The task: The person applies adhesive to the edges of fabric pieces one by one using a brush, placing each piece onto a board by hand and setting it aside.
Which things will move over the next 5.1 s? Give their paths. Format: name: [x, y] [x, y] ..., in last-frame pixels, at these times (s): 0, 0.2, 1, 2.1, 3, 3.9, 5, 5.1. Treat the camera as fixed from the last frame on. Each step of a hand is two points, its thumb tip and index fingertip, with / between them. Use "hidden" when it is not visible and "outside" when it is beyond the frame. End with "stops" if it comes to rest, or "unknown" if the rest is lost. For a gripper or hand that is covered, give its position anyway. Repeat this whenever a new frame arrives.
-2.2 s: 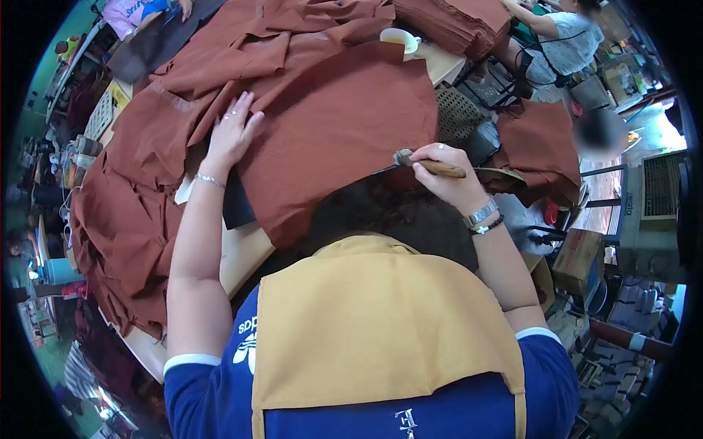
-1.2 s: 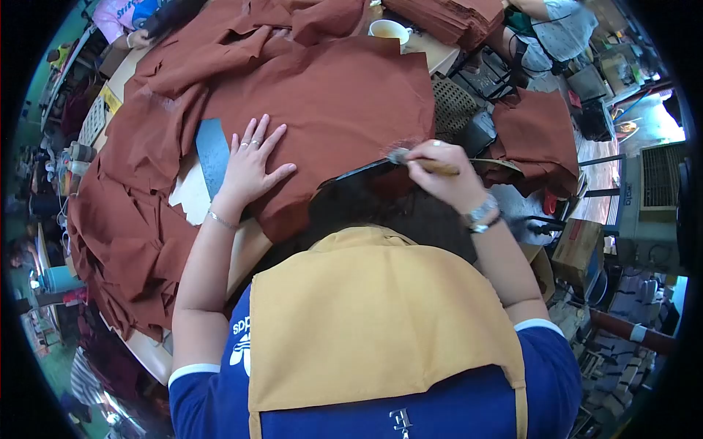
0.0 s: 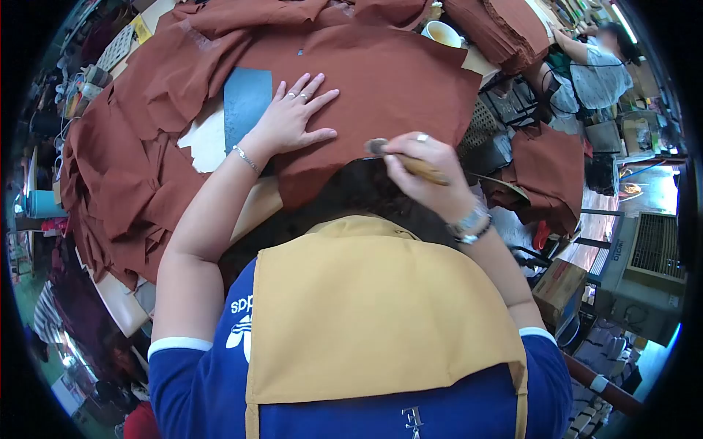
wooden-handled glue brush: [406, 161] [415, 168] [379, 165] [431, 142] [362, 46] [471, 103] [488, 146] [479, 135]
rust-brown fabric piece: [362, 99] [363, 97] [376, 99] [375, 96] [192, 319] [126, 126] [173, 69] [173, 69]
left hand: [333, 136]/[335, 92] [332, 135]/[335, 91] [340, 124]/[354, 85] [334, 100]/[293, 80] [200, 399]/[194, 393] unknown
right hand: [393, 161]/[392, 152] [405, 171]/[403, 162] [361, 171]/[354, 159] [410, 145]/[404, 141] [358, 41]/[336, 36] [449, 100]/[443, 88] [477, 145]/[472, 138] [465, 134]/[460, 126]

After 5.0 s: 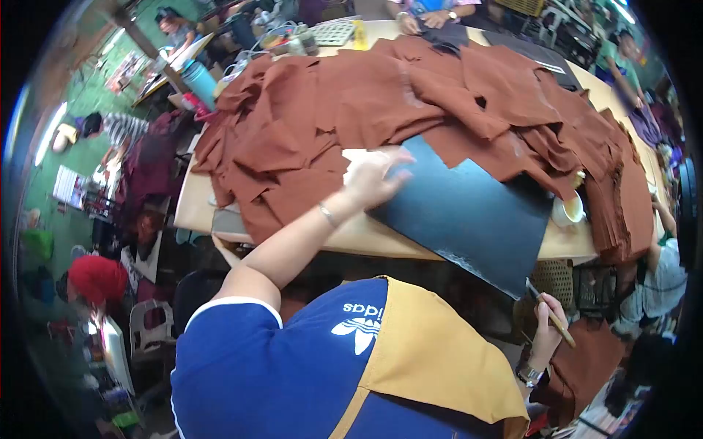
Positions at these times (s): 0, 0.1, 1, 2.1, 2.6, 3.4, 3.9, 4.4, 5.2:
wooden-handled glue brush: [549, 311] [548, 298] [485, 246] [561, 263] [598, 280] [603, 267] [602, 249] [554, 307] [569, 272]
rust-brown fabric piece: [288, 121] [288, 121] [364, 168] [461, 216] [478, 222] [502, 240] [504, 252] [514, 265] [479, 274]
left hand: [403, 175]/[405, 161] [332, 141]/[320, 118] [439, 224]/[442, 218] [435, 267]/[466, 247] [315, 124]/[314, 117] [460, 236]/[474, 192] [483, 225]/[487, 219] [505, 253]/[518, 225] [380, 236]/[370, 241]
right hand: [542, 305]/[543, 298] [540, 291]/[540, 283] [452, 256]/[467, 243] [546, 264]/[553, 259] [555, 260]/[580, 276] [605, 251]/[605, 240] [601, 235]/[596, 232] [556, 287]/[562, 297] [545, 263]/[558, 275]

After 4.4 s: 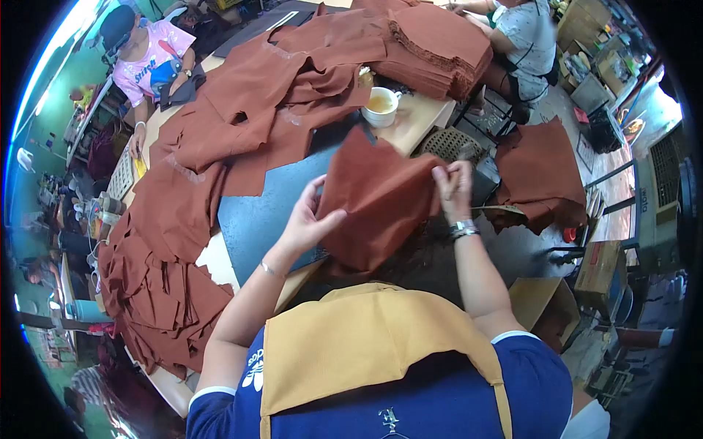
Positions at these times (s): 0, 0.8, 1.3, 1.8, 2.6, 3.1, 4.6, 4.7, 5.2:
wooden-handled glue brush: [451, 183] [406, 168] [408, 124] [389, 89] [460, 167] [419, 226] [418, 216] stops
rust-brown fabric piece: [373, 203] [322, 267] [330, 216] [317, 222] [326, 222] [332, 219] [334, 194] [329, 194] [356, 192]
left hand: [345, 213]/[336, 179] [238, 317]/[235, 328] [331, 246]/[313, 216] [309, 262]/[297, 218] [332, 244]/[320, 202] [330, 240]/[311, 197] [280, 193]/[274, 185] [264, 235]/[257, 233] [315, 204]/[336, 194]
right hand: [434, 170]/[448, 170] [377, 187]/[397, 183] [392, 124]/[392, 107] [378, 96]/[384, 90] [458, 165]/[449, 156] [413, 228]/[413, 220] [409, 217]/[408, 211] stops

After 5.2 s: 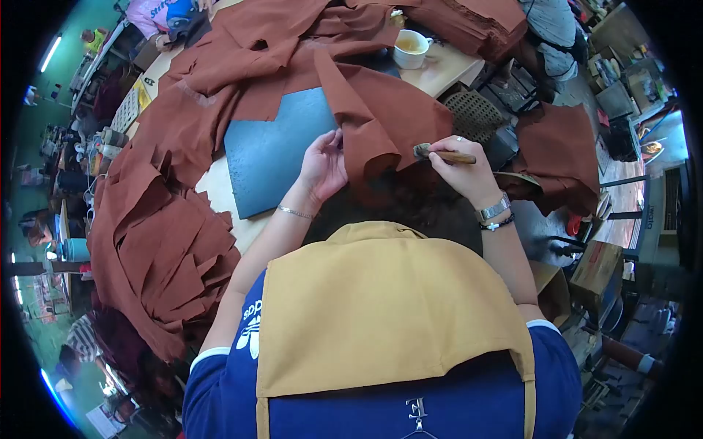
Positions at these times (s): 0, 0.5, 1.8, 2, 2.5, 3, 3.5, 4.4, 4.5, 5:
wooden-handled glue brush: [444, 155] [444, 154] [452, 159] [449, 156] [449, 158] [447, 158] [461, 168] [376, 178] [398, 179] [342, 184]
rust-brown fabric piece: [379, 121] [385, 121] [356, 128] [352, 124] [339, 131] [341, 124] [340, 124] [331, 124] stops
left hand: [333, 129]/[357, 122] [365, 112]/[403, 127] [335, 141]/[331, 105] [336, 145]/[333, 100] [281, 179]/[259, 175] [318, 160]/[308, 125] [326, 166]/[317, 127] unknown
right hand: [435, 155]/[433, 148] [434, 156]/[432, 148] [442, 158]/[441, 152] [435, 155]/[435, 147] [438, 159]/[438, 153] [440, 160]/[440, 154] [451, 169]/[452, 163] [375, 180]/[374, 174] [390, 183]/[388, 178] [337, 186]/[332, 181]

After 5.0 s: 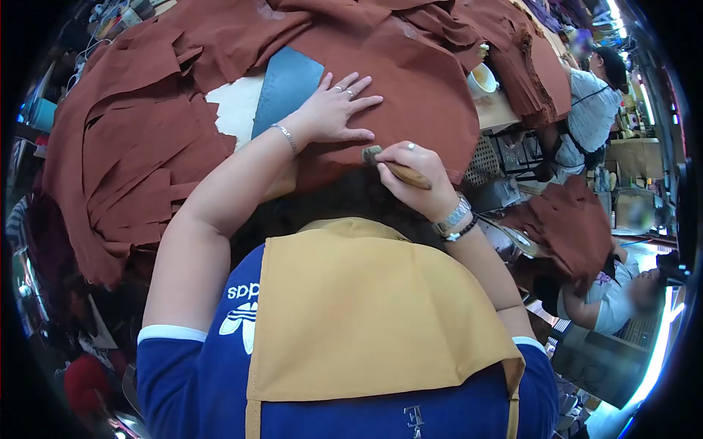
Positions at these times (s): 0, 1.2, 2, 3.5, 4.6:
wooden-handled glue brush: [397, 169] [499, 187] [531, 241] [491, 174] [481, 201]
rust-brown fabric piece: [390, 110] [420, 111] outside outside outside
rust-brown fabric piece: hidden [106, 80] [106, 80] [360, 114] [395, 136]
left hand: [370, 139]/[378, 97] [389, 91]/[377, 75] outside [326, 114]/[323, 79] [386, 146]/[384, 104]
right hand: [391, 169]/[389, 162] [488, 180]/[486, 172] [526, 231]/[526, 224] [471, 161]/[490, 157] [474, 197]/[479, 188]

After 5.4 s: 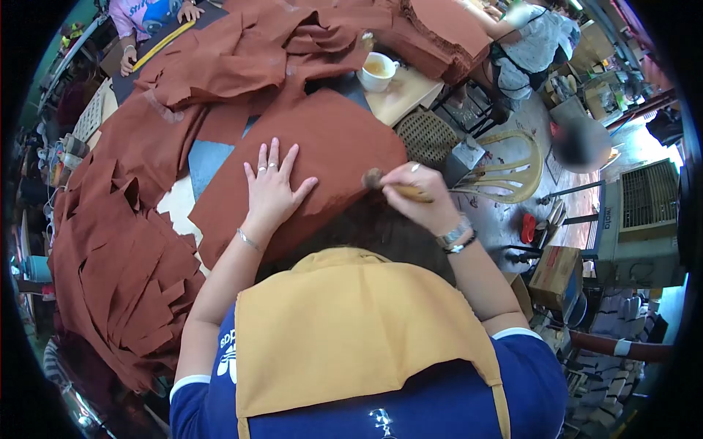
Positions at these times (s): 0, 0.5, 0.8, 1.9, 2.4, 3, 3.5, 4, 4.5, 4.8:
wooden-handled glue brush: [398, 188] [420, 46] [392, 55] [404, 185] [421, 185] [401, 190] [406, 193] [371, 202] [384, 205] [372, 208]
rust-brown fabric piece: [302, 170] [301, 168] [300, 166] [310, 158] [307, 153] [310, 149] [313, 148] [311, 145] [316, 146] [319, 142]
right hand: [390, 193]/[390, 184] [406, 47]/[408, 46] [384, 55]/[391, 55] [398, 190]/[398, 182] [420, 189]/[421, 182] [395, 194]/[396, 188] [394, 194]/[395, 187] [369, 206]/[368, 199] [376, 210]/[376, 202] [366, 212]/[365, 204]

